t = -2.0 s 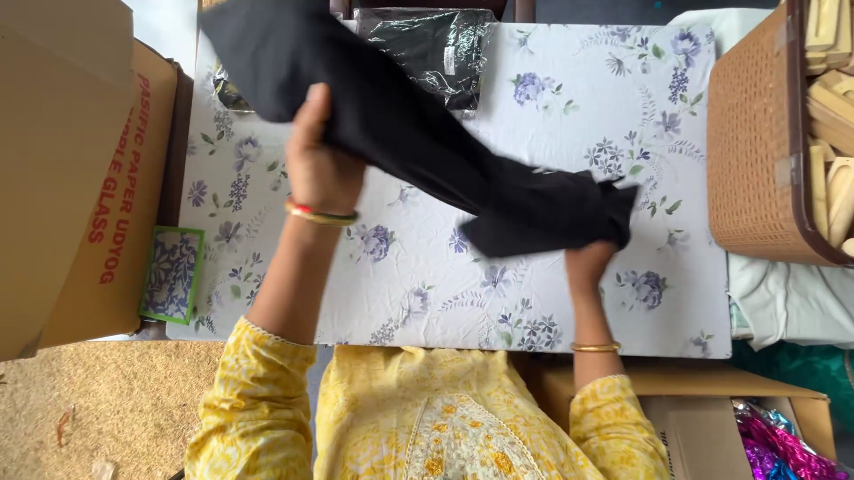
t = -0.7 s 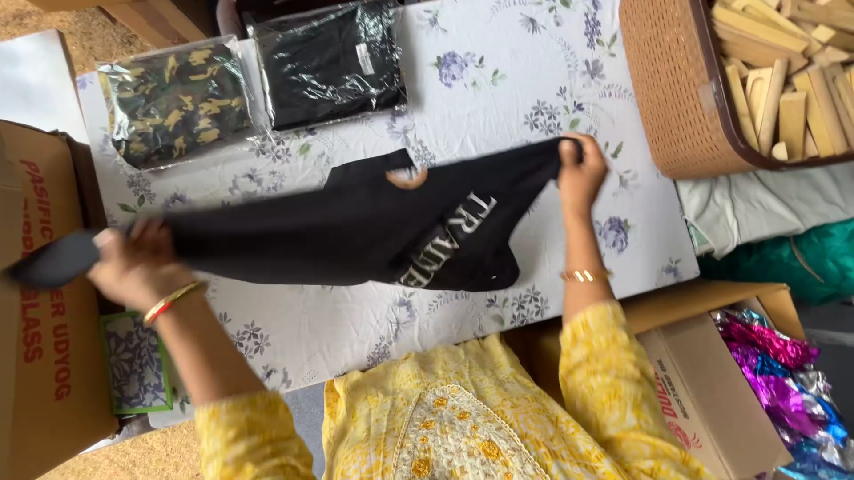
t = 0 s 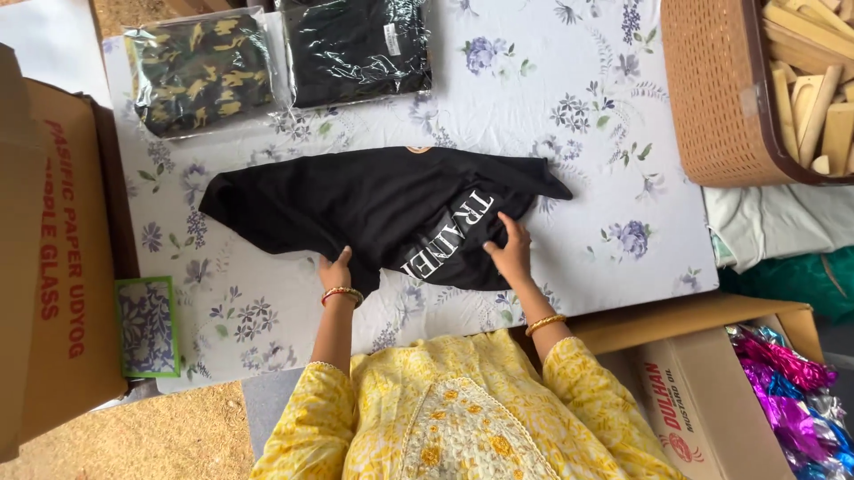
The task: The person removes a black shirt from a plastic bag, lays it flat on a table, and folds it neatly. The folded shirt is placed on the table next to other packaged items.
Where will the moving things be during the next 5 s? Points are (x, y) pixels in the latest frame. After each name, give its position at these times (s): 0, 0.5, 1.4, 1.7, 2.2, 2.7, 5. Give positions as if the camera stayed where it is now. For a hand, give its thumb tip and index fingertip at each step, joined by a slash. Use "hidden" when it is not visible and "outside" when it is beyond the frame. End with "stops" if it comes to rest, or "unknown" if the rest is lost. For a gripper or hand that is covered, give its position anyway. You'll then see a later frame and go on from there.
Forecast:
black polo shirt with TRAINER print: (387, 213) (352, 236) (349, 222) (339, 222) (405, 237) (553, 160) (408, 174)
left hand: (345, 247)/(321, 246) (122, 251)/(162, 218) (398, 268)/(427, 233) (406, 249)/(414, 240) (477, 338)/(472, 327) (509, 281)/(495, 242) unknown
right hand: (484, 244)/(498, 212) (519, 209)/(530, 193) (442, 269)/(431, 271) (444, 290)/(439, 286) (567, 176)/(558, 161) outside (471, 241)/(465, 228)

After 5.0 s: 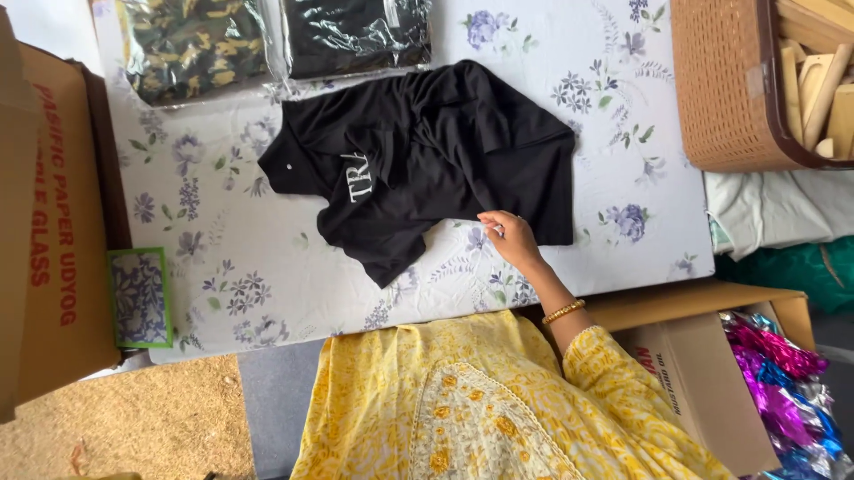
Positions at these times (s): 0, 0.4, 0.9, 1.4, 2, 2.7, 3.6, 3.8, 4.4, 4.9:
black polo shirt with TRAINER print: (427, 160) (431, 147) (433, 153) (429, 159) (442, 185) (437, 190) (435, 153) (437, 166) (432, 154) (419, 267)
right hand: (488, 229)/(482, 216) (487, 213)/(484, 195) (544, 216)/(555, 202) (532, 207)/(548, 185) (595, 234)/(590, 228) (500, 174)/(507, 153) (551, 151)/(567, 120) (547, 238)/(576, 211) (560, 229)/(561, 237) (841, 184)/(805, 160)

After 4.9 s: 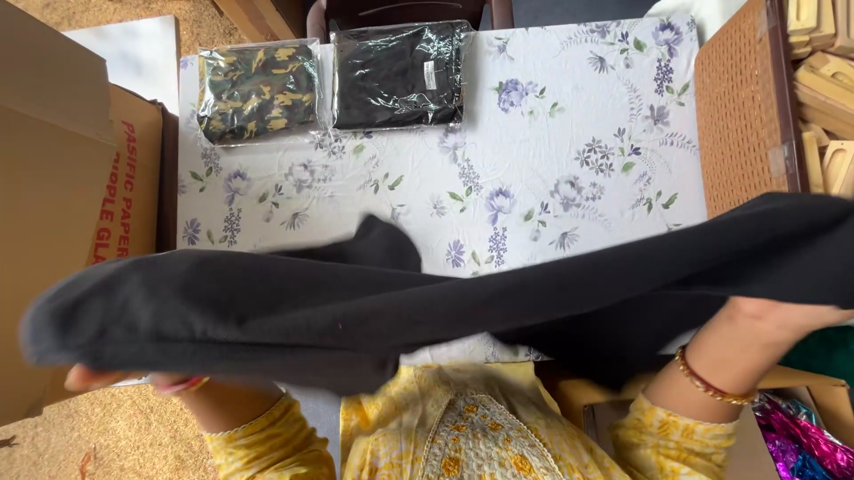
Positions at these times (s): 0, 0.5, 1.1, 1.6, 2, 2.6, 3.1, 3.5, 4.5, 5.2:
black polo shirt with TRAINER print: (454, 307) (467, 249) (447, 208) (468, 179) (442, 205) (492, 133) (483, 145) (482, 182) (485, 173) (501, 207)
left hand: (198, 266)/(205, 237) (289, 138)/(282, 118) (333, 261)/(307, 258) (297, 258)/(312, 235) (213, 224)/(218, 185) (363, 85)/(359, 69) (380, 236)/(377, 240) (349, 298)/(357, 300) (350, 246)/(339, 237) (361, 292)/(351, 286)
right hand: outside/(833, 233) (659, 136)/(647, 137) (559, 276)/(587, 249) (683, 198)/(656, 192) outside (621, 129)/(643, 115) (599, 249)/(596, 243) (647, 266)/(639, 263) (623, 244)/(644, 239) (661, 270)/(669, 277)

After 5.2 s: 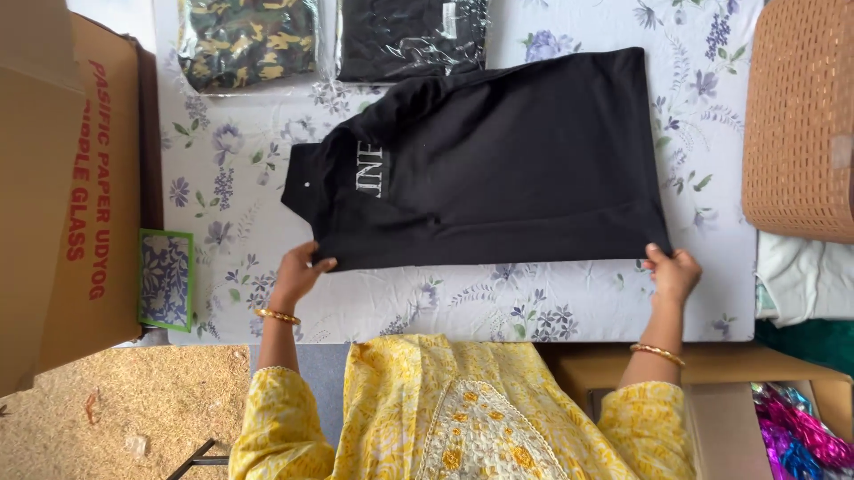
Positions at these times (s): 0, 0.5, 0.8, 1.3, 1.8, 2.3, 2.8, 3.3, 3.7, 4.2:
black polo shirt with TRAINER print: (487, 171) (474, 178) (479, 180) (481, 171) (477, 173) (481, 164) (480, 175) stops
left hand: (333, 259)/(323, 252) (349, 224)/(325, 203) (350, 219)/(336, 223) (344, 241)/(324, 238) (334, 246)/(327, 248) (343, 259)/(329, 248) (336, 266)/(322, 258) (366, 185)/(351, 184) (434, 266)/(435, 248) (331, 270)/(332, 262)
right hand: (650, 245)/(657, 252) (611, 229)/(612, 207) (629, 218)/(637, 217) (494, 241)/(494, 215) (625, 263)/(623, 249) (640, 237)/(667, 233) (645, 242)/(667, 233) (531, 236)/(534, 212) (456, 246)/(460, 229) (442, 253)/(457, 258)

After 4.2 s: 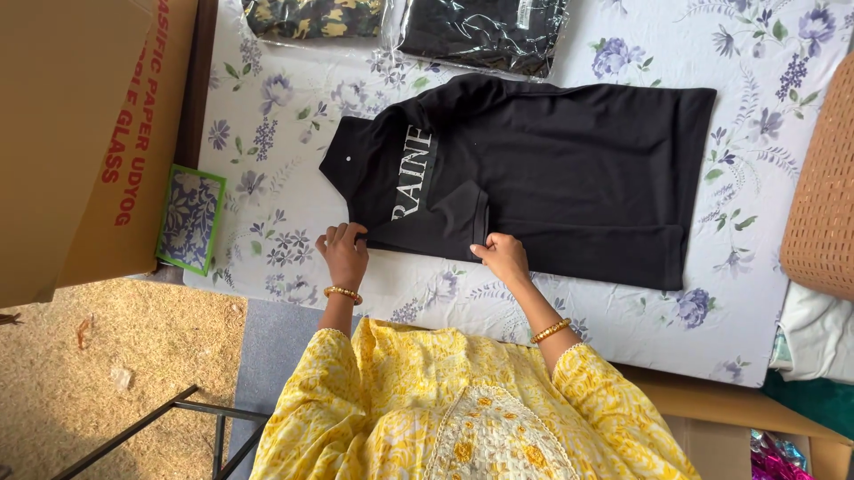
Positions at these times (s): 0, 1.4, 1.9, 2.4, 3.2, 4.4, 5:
black polo shirt with TRAINER print: (523, 176) (524, 179) (511, 197) (512, 193) (513, 185) (506, 223) (512, 212)
left hand: (360, 240)/(363, 233) (371, 230)/(335, 198) (394, 175)/(368, 130) (442, 182)/(450, 159) (415, 97)/(426, 79) (377, 170)/(377, 169) (383, 184)/(382, 180)
right hand: (472, 246)/(486, 254) (660, 267)/(672, 271) (534, 233)/(549, 205) (554, 206)/(579, 171) (646, 127)/(648, 90) (675, 209)/(661, 219) (672, 204)/(716, 191)

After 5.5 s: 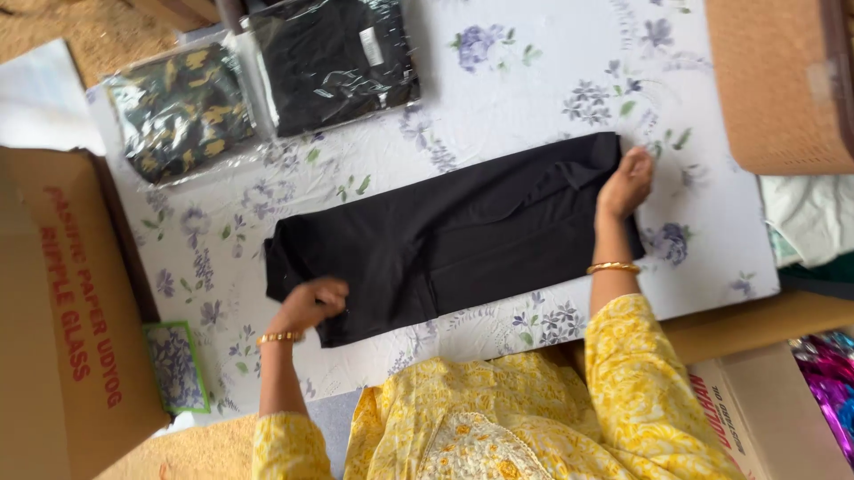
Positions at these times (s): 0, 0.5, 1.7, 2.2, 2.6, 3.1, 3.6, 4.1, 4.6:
black polo shirt with TRAINER print: (454, 240) (463, 249) (433, 233) (434, 236) (425, 238) (440, 232) (435, 233) (436, 239) (428, 233)
left hand: (340, 306)/(340, 299) (303, 241)/(295, 232) (347, 292)/(325, 279) (355, 303)/(327, 295) (312, 276)/(307, 254) (301, 221)/(303, 218) (300, 216)/(291, 216) (398, 280)/(381, 268) (379, 266)/(369, 258)
right hand: (636, 148)/(638, 149) (611, 162)/(622, 155) (482, 236)/(477, 210) (402, 314)/(387, 293) (379, 282)/(364, 274) (416, 201)/(419, 202) (420, 209)/(428, 184) (466, 268)/(459, 259) (587, 225)/(590, 219)

